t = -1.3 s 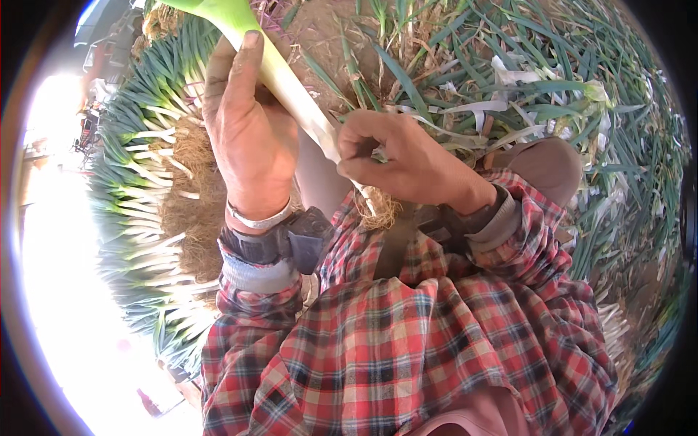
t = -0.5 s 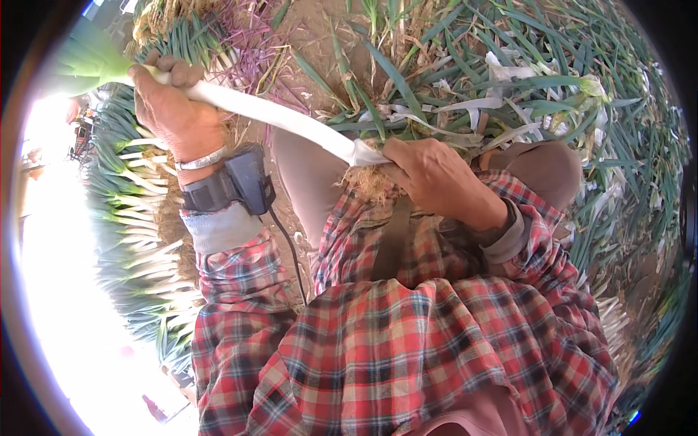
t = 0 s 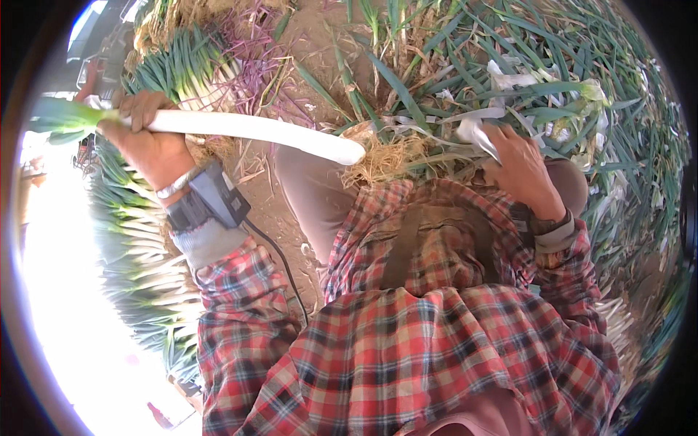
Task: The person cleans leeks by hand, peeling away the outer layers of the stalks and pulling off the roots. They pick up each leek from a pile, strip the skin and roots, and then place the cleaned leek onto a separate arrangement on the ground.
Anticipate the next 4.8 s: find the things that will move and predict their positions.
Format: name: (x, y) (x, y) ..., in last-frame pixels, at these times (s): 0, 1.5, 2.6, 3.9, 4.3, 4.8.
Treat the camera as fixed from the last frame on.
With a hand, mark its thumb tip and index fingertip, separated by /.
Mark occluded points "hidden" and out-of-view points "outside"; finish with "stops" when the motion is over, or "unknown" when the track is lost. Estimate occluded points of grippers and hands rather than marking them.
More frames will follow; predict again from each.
long white leek: (185, 122) (218, 171) (233, 184) (222, 193) (228, 199) (220, 216)
left hand: (98, 126)/(118, 109) (119, 187)/(150, 174) (129, 224)/(156, 208) (127, 205)/(154, 218) (120, 238)/(150, 235) (131, 218)/(148, 229)
right hand: (485, 152)/(482, 138) (362, 142)/(365, 136) (367, 140)/(369, 137) (366, 167)/(367, 160) (363, 163)/(364, 154) (423, 139)/(423, 127)

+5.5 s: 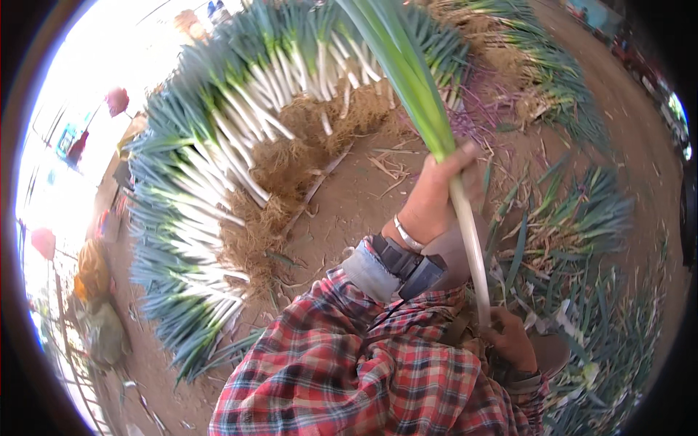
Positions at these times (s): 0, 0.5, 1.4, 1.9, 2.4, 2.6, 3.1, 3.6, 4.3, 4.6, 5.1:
long white leek: (449, 169) (319, 156) hidden hidden hidden hidden hidden hidden hidden hidden hidden
thin small leek: hidden hidden hidden (573, 196) (564, 193) (565, 191) (593, 160) (480, 212) (283, 309) hidden hidden
left hand: (464, 143)/(471, 157) (261, 119)/(285, 105) (362, 151)/(372, 153) (543, 216)/(540, 222) (548, 201)/(541, 210) (548, 200)/(539, 210) (530, 199)/(526, 202) (502, 253)/(504, 240) (282, 328)/(289, 325) (335, 277)/(336, 278) (542, 201)/(544, 204)
right hand: (486, 331)/(490, 313) (467, 270)/(467, 256) (527, 263)/(524, 263) (518, 241)/(518, 241) (497, 237)/(499, 242) (504, 235)/(506, 241) (515, 246)/(511, 238) (517, 299)/(514, 287) (471, 239)/(464, 221) (515, 262)/(515, 256) (517, 254)/(520, 247)

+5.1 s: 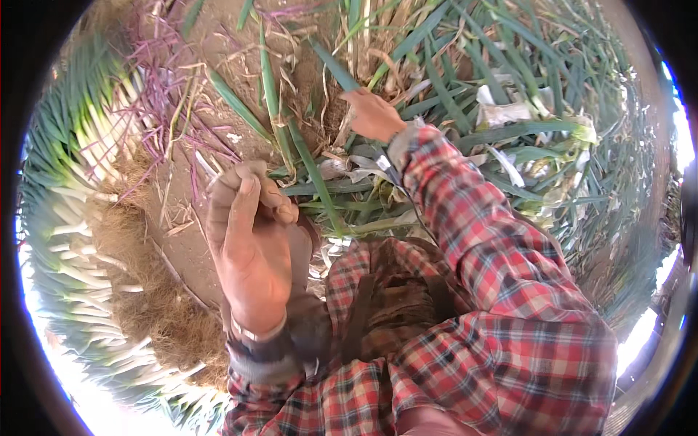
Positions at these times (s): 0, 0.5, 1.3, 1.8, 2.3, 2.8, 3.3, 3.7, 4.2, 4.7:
thick leafy leek: (396, 9) (396, 9) (396, 9) (396, 9) outside (438, 112) (308, 422) outside (204, 356) outside
loose green leaf scraps: (406, 46) (458, 117) hidden hidden hidden hidden hidden hidden hidden hidden
outer leek leaf with sheath: hidden hidden hidden hidden hidden hidden hidden outside (531, 241) hidden
left hand: (241, 191)/(254, 173) (286, 139)/(299, 132) (277, 121)/(286, 123) (298, 99)/(306, 100) (302, 111)/(309, 105) (384, 240)/(386, 224) (85, 329)/(149, 108) outside/(245, 415) (74, 340)/(104, 269) unknown
right hand: (360, 117)/(353, 102) (502, 133)/(506, 130) (417, 89)/(416, 89) (437, 39)/(447, 46) (381, 71)/(378, 70) (416, 119)/(397, 120) (336, 390)/(302, 327) outside/(309, 419) (543, 256)/(548, 232) (418, 420)/(405, 392)

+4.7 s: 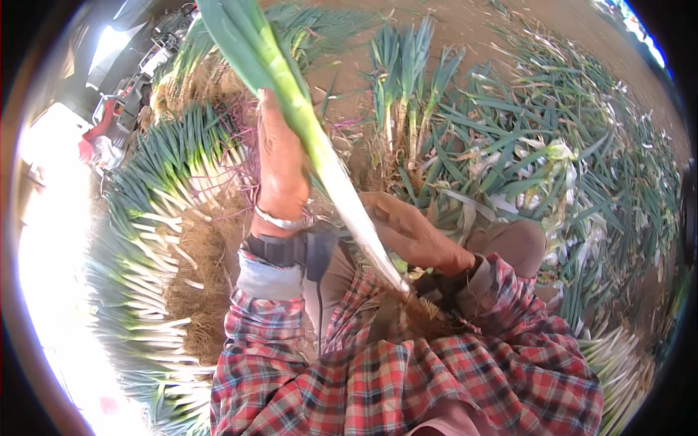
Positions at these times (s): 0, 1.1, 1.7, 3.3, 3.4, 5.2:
thick leafy leek: (309, 131) (342, 166) (369, 158) (250, 165) (247, 171) (241, 214)
long leaf with white sheath: hidden (363, 71) (487, 116) (365, 220) (367, 223) hidden
left hand: (258, 94)/(293, 87) (322, 101)/(339, 95) (349, 92)/(378, 93) (215, 128)/(220, 134) (215, 132)/(219, 139) (244, 199)/(238, 199)
right hand: (365, 231)/(355, 200) (336, 152)/(327, 124) (372, 167)/(387, 159) (403, 256)/(406, 242) (409, 261)/(411, 247) (397, 249)/(388, 223)

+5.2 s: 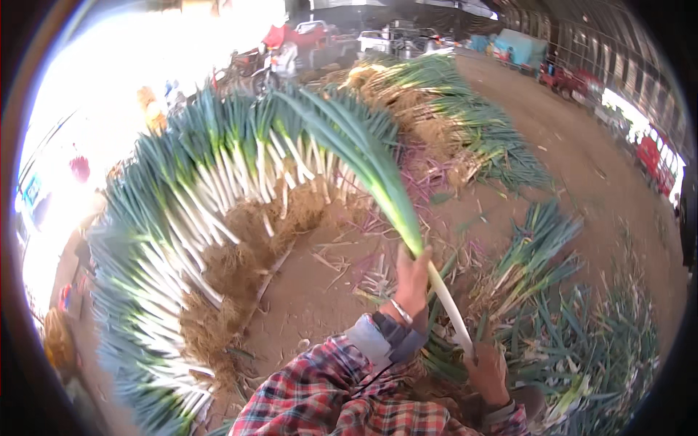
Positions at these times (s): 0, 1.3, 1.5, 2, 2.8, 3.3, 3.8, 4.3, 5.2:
leek with blemished stalk: hidden hidden hidden hidden (536, 264) (538, 258) (557, 277) (567, 297) (530, 295)
slender unpeeled leek: hidden hidden hidden hidden (545, 263) (540, 266) (535, 293) (533, 306) (533, 306)
left hand: (430, 240)/(420, 233) (215, 354)/(220, 355) (268, 330)/(269, 328) (326, 350)/(330, 350) (480, 270)/(482, 273) (482, 281)/(480, 286) (483, 321)/(478, 321) (458, 354)/(457, 346) (539, 227)/(528, 238)
right hand: (465, 362)/(477, 341) (409, 295)/(409, 285) (469, 292)/(469, 289) (511, 316)/(512, 316) (494, 321)/(489, 323) (491, 307)/(494, 312) (479, 333)/(472, 337) (528, 291)/(520, 285) (515, 295)/(522, 299)

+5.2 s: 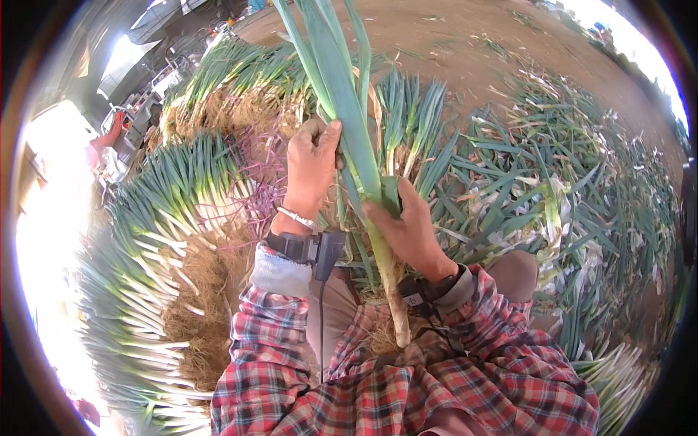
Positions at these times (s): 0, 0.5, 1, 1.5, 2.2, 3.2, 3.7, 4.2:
leek with blemished stalk: (369, 196) (439, 193) (401, 207) (397, 193) (381, 189) (357, 185) (331, 198) (280, 187)
bunch of outer leek leaves: hidden hidden hidden (462, 165) (412, 215) (404, 186) (443, 214) (553, 169)
left hand: (335, 123)/(335, 141) (376, 321)/(372, 315) (395, 140)/(398, 140) (373, 142)/(402, 150) (377, 124)/(374, 128) (358, 129)/(382, 127) (307, 132)/(329, 139) (249, 135)/(265, 133)
right hand: (369, 202)/(386, 195) (424, 177)/(413, 173) (400, 186)/(404, 181) (423, 211)/(418, 205) (381, 226)/(397, 205) (402, 177)/(385, 173) (459, 242)/(446, 237) (588, 160)/(591, 160)

